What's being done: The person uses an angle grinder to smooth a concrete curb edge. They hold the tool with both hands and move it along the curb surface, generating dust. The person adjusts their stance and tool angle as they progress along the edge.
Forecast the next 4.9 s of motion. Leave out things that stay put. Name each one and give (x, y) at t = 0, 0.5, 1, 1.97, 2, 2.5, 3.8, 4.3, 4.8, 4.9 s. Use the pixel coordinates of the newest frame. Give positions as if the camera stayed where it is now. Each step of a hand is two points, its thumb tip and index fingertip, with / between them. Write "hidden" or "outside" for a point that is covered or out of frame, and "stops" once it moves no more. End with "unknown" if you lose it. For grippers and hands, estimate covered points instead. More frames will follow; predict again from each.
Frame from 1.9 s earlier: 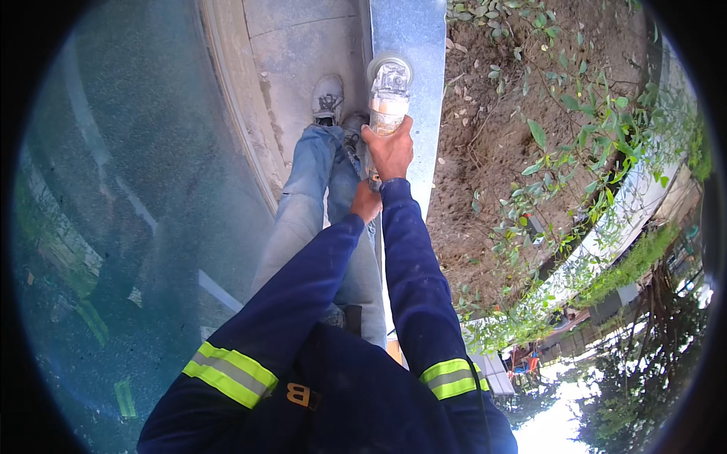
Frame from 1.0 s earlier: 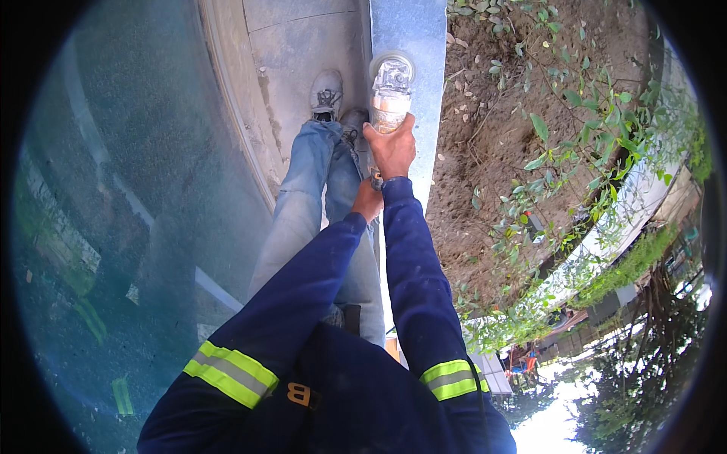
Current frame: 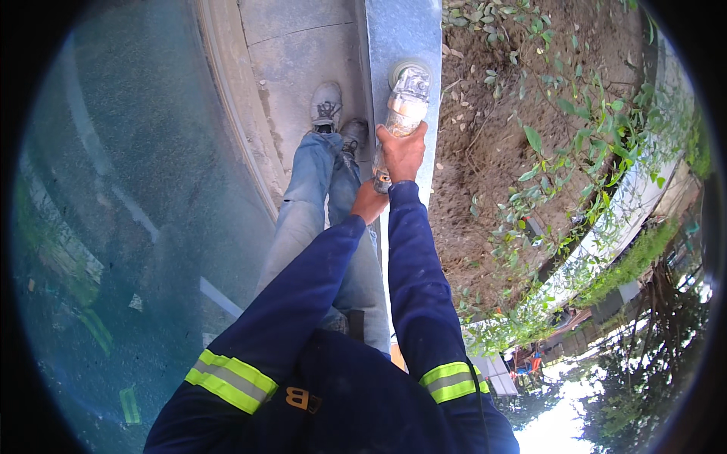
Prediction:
dusty corded angle grinder: (404, 118) (397, 117) (388, 112) (390, 107) (391, 109) (394, 105) (404, 113) (406, 117) (406, 115) (398, 109)
left hand: (395, 188)/(392, 190) (392, 189)/(390, 188) (388, 185)/(385, 183) (390, 178)/(387, 179) (389, 180)/(387, 181) (394, 178)/(391, 179) (396, 187)/(394, 187) (401, 188)/(395, 188) (313, 249)/(283, 214) (321, 246)/(287, 219)
right hand: (379, 127)/(411, 124) (372, 127)/(405, 124) (364, 123)/(398, 119) (364, 117)/(397, 113) (366, 119)/(399, 115) (369, 116)/(402, 111) (377, 123)/(409, 120) (380, 129)/(413, 125) (384, 128)/(413, 121) (378, 122)/(408, 112)

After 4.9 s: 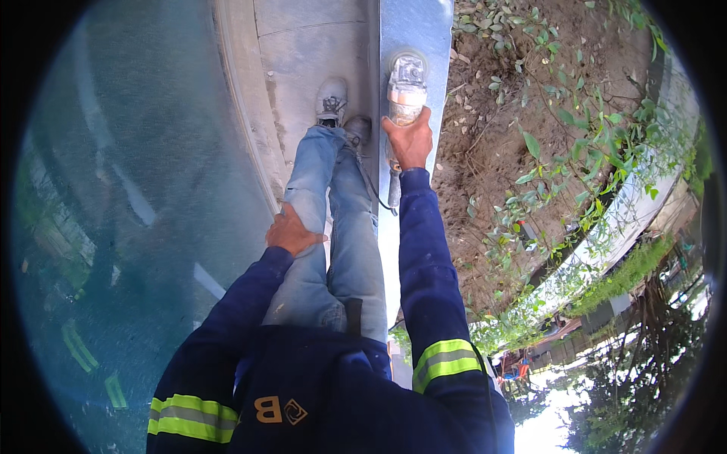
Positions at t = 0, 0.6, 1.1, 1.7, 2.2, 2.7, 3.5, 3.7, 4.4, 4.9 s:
dusty corded angle grinder: (406, 108) (404, 101) (412, 93) (416, 97) (415, 97) (414, 97) (413, 113) (397, 103) (401, 87) (401, 84)
left hand: (319, 237)/(287, 207) (315, 217)/(290, 199) (314, 214)/(291, 197) (313, 213)/(290, 195) stops
right hand: (385, 119)/(414, 112) (383, 113)/(413, 107) (389, 106)/(420, 99) (394, 107)/(426, 101) (392, 109)/(423, 103) (392, 108)/(423, 103) (391, 122)/(421, 115) (379, 118)/(407, 110) (382, 101)/(411, 95) (380, 97)/(410, 89)

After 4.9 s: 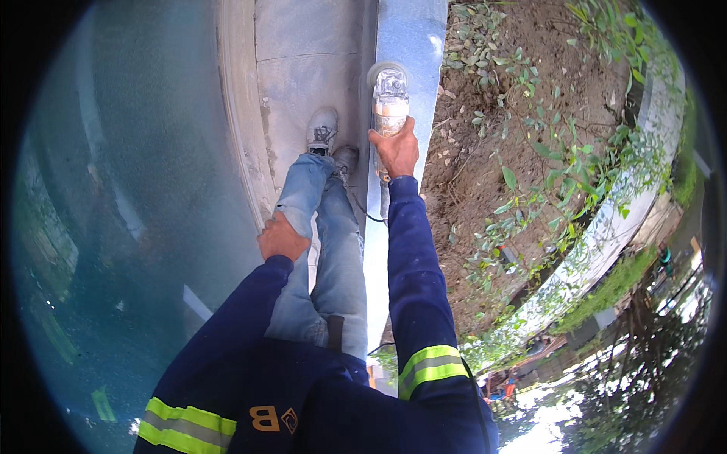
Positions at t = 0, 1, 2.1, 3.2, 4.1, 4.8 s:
dusty corded angle grinder: (391, 119) (403, 118) (402, 116) (400, 108) (414, 104) (399, 95)
right hand: (371, 132)/(399, 124) (384, 130)/(410, 121) (381, 127)/(409, 118) (382, 121)/(409, 112) (392, 114)/(419, 109) (380, 108)/(409, 100)

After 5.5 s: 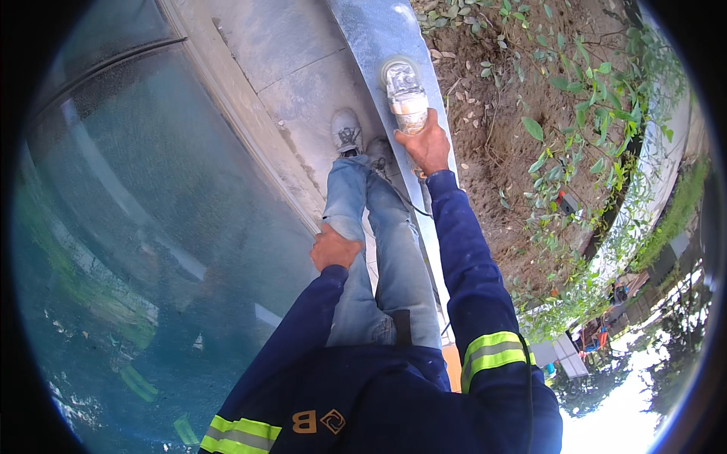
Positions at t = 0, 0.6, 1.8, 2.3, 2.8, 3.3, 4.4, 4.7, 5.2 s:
dusty corded angle grinder: (411, 115) (402, 108) (400, 90) (400, 85) (399, 87) (397, 81) (422, 97) (403, 97) (405, 96)
right hand: (398, 132)/(422, 117) (391, 129)/(415, 111) (386, 109)/(413, 91) (386, 106)/(413, 88) (384, 107)/(413, 88) (382, 103)/(410, 85) (405, 113)/(433, 97) (389, 119)/(417, 100) (390, 116)/(419, 97)

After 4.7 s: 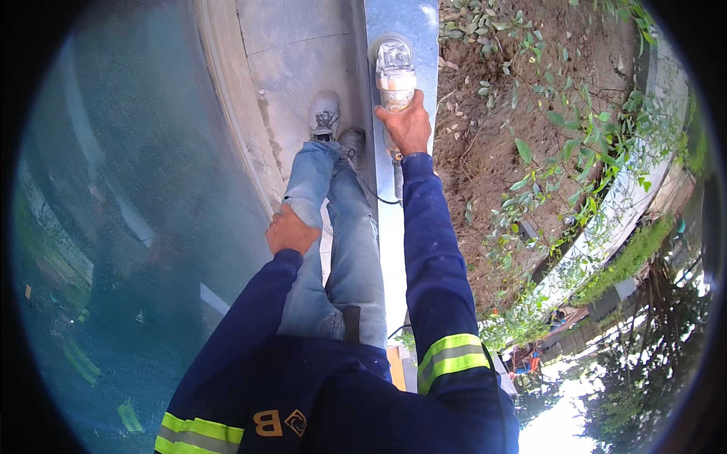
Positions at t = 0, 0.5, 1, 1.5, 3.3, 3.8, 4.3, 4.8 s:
dusty corded angle grinder: (398, 93) (400, 93) (400, 91) (398, 92) (407, 98) (408, 91) (405, 88) (417, 82)
right hand: (379, 111)/(409, 99) (381, 109)/(413, 98) (380, 107)/(412, 96) (380, 110)/(410, 98) (386, 111)/(418, 101) (385, 105)/(418, 97) (383, 103)/(414, 94) (396, 94)/(427, 87)

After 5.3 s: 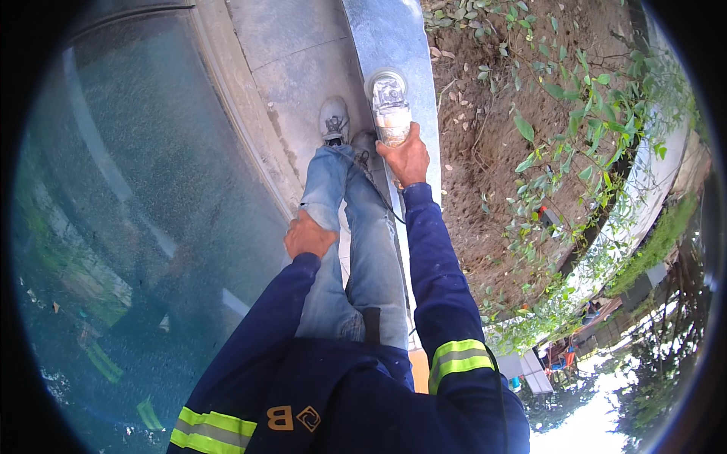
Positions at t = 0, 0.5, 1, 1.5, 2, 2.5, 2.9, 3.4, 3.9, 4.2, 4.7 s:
dusty corded angle grinder: (394, 127) (405, 127) (405, 126) (407, 123) (405, 120) (400, 118) (409, 117) (403, 118) (409, 117) (409, 108) (417, 106)
right hand: (380, 143)/(407, 130) (388, 140)/(416, 130) (387, 141)/(416, 129) (388, 138)/(418, 126) (386, 134)/(416, 122) (385, 135)/(412, 121) (389, 132)/(418, 121) (385, 132)/(415, 119) (392, 131)/(421, 119) (390, 124)/(421, 112) (396, 121)/(425, 111)

